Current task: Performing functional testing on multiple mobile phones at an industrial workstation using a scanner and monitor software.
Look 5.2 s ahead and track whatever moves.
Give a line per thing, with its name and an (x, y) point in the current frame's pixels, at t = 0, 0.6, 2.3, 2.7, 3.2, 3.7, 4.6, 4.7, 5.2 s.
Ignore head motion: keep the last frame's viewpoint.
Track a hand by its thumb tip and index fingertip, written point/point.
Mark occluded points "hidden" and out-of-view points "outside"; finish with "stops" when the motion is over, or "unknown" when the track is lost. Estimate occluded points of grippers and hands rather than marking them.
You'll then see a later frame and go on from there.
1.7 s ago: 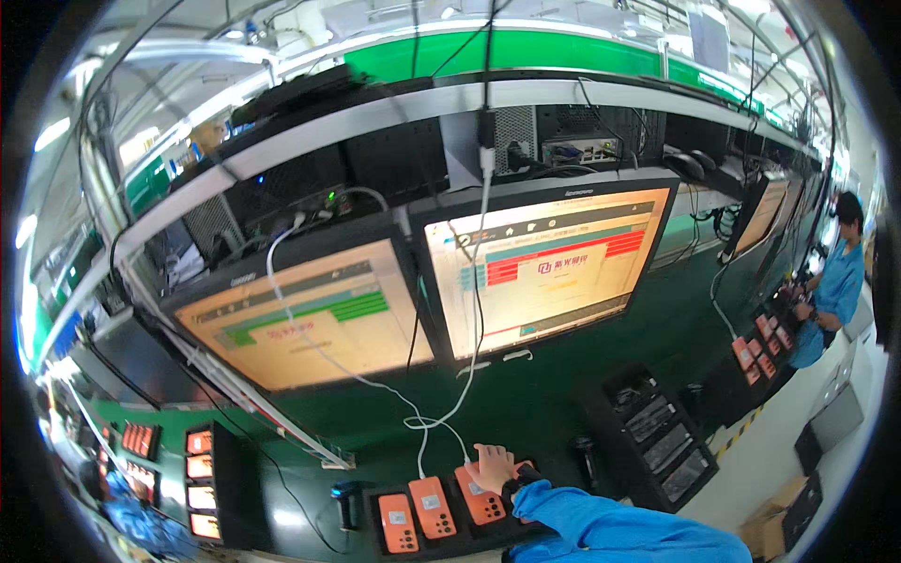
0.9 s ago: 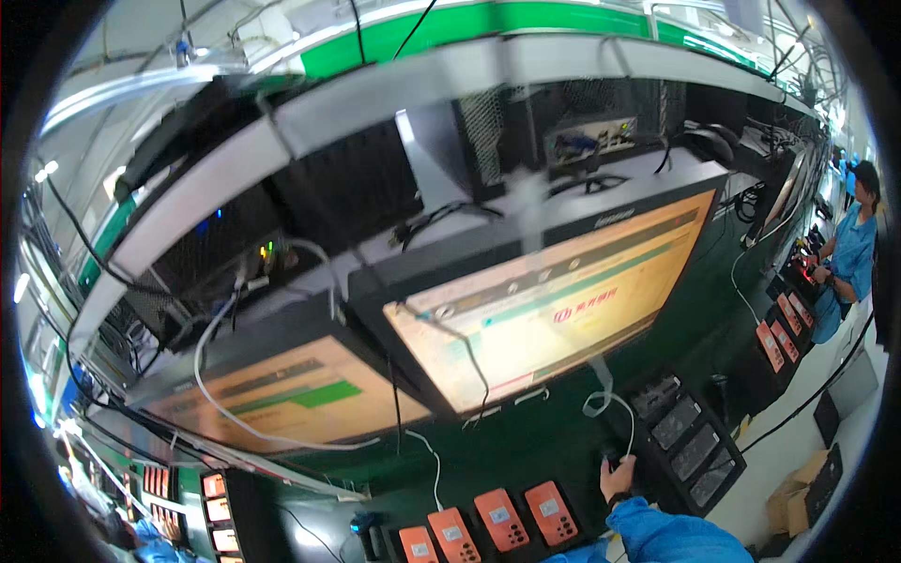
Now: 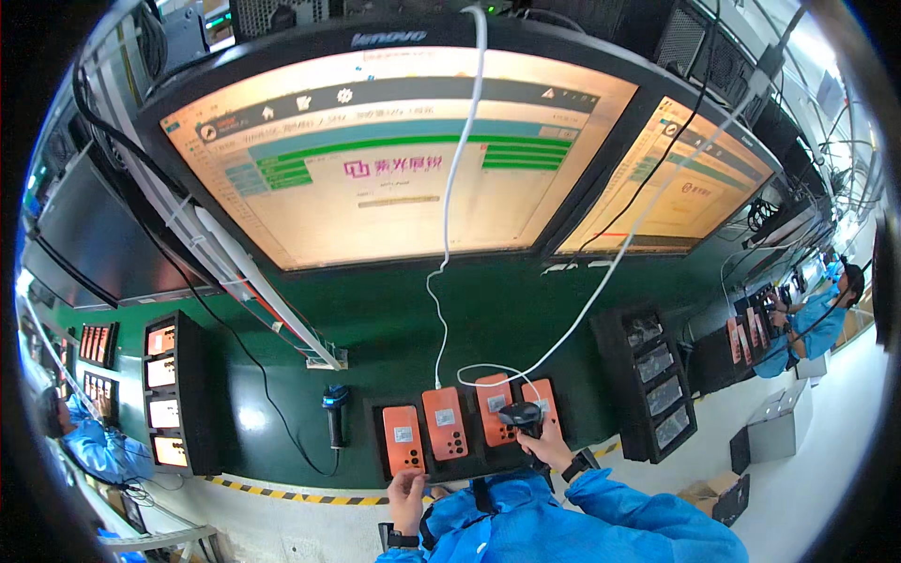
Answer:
black barcode scanner: (524, 421) (584, 388) (684, 364) stops
blue and black barcode scanner: (335, 412) (335, 412) (335, 412) (335, 412) (335, 412) (335, 412) (386, 462) (391, 460) (345, 433)
white USB cable: (598, 289) (617, 266) (569, 294) stops
white USB cable: (446, 253) (446, 253) (362, 246) (381, 240) (329, 273) (467, 254) (527, 258) (533, 261) (523, 242)
orange phone: (445, 424) (445, 424) (447, 423) (512, 414) stops
orange phone: (496, 408) (498, 412) (556, 389) stops
left hand: (421, 477)/(422, 473) (494, 417)/(482, 402) (427, 377)/(423, 384) (397, 437)/(381, 436) (437, 435)/(425, 444) (476, 450)/(470, 445) (398, 474)/(386, 474) (402, 472)/(390, 474) (357, 451)/(338, 439)
right hand: (518, 436)/(525, 421) (577, 383)/(585, 388) (568, 409)/(571, 402) (548, 417)/(563, 407) (607, 388)/(617, 385) (477, 436)/(465, 436) (418, 425)/(413, 424) (414, 424)/(409, 426) (398, 427)/(412, 425)

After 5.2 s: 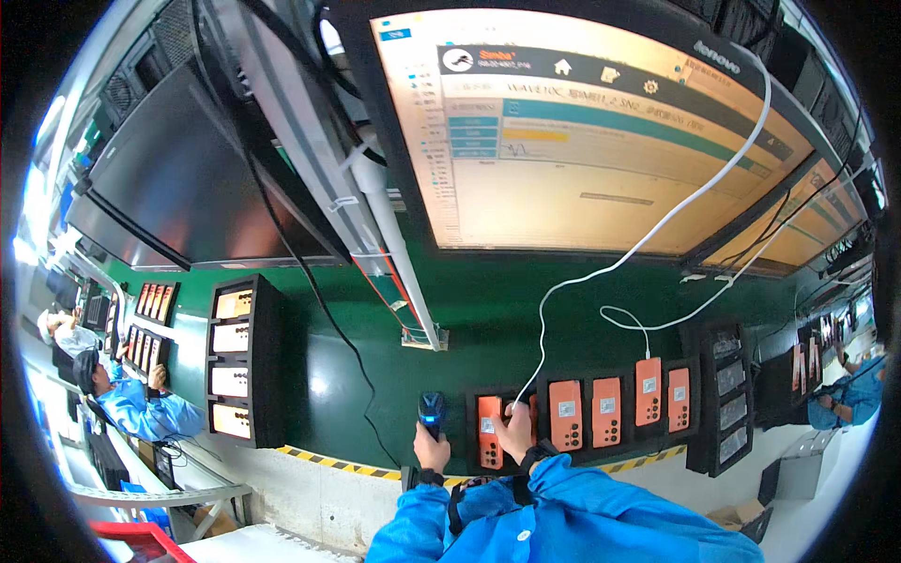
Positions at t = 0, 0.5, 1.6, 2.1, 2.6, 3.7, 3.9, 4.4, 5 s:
blue and black barcode scanner: (431, 415) (428, 397) (428, 397) hidden hidden hidden hidden hidden hidden
white USB cable: (641, 242) (669, 244) (571, 262) hidden hidden hidden hidden hidden hidden
orange phone: (490, 431) (508, 440) (492, 418) hidden hidden hidden hidden hidden hidden
left hand: (443, 435)/(424, 421) (504, 438)/(501, 425) (486, 401)/(478, 387) (613, 498)/(613, 487) (696, 539)/(698, 534) (783, 445)/(781, 440) (791, 421)/(790, 417) (755, 394)/(742, 398) (803, 363)/(791, 355)
right hand: (493, 414)/(506, 414) (516, 410)/(511, 408) (560, 457)/(559, 448) (593, 550)/(589, 552) (654, 541)/(649, 539) (745, 492)/(739, 492) (766, 463)/(764, 463) (816, 379)/(821, 376) (807, 370)/(808, 369)

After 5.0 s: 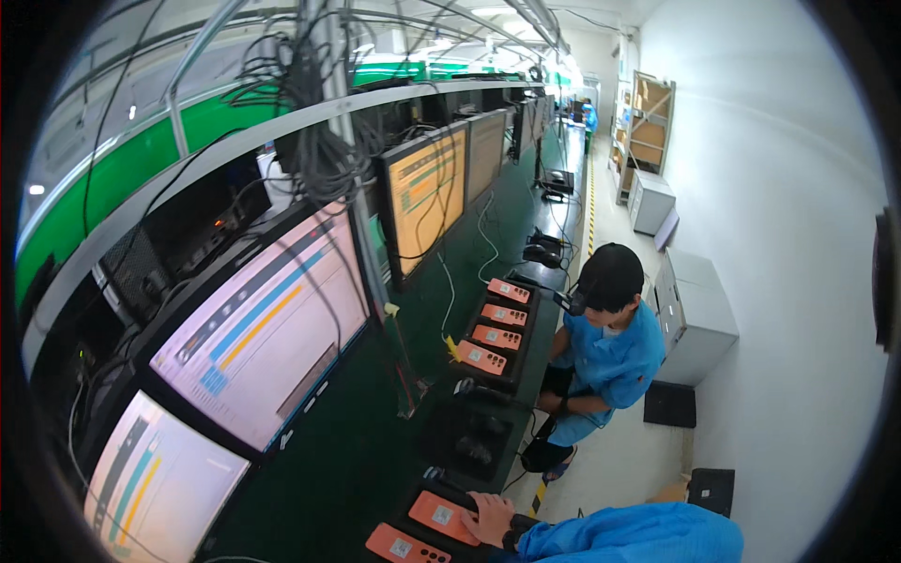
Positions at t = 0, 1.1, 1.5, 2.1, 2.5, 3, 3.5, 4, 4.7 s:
white USB cable: (87, 486) (87, 486) (87, 486) (87, 486) (87, 486) (87, 486) (87, 486) (87, 486) (209, 546)
left hand: outside (420, 531)/(402, 523) (456, 485)/(438, 477) (524, 305)/(506, 306) (514, 331)/(496, 332) (420, 470)/(402, 468) outside outside outside
right hand: (464, 512)/(472, 494) (461, 518)/(468, 497) (581, 342)/(581, 338) (611, 268)/(617, 258) (498, 475)/(493, 468) (451, 524)/(447, 498) (465, 505)/(458, 487) (468, 502)/(459, 476) outside

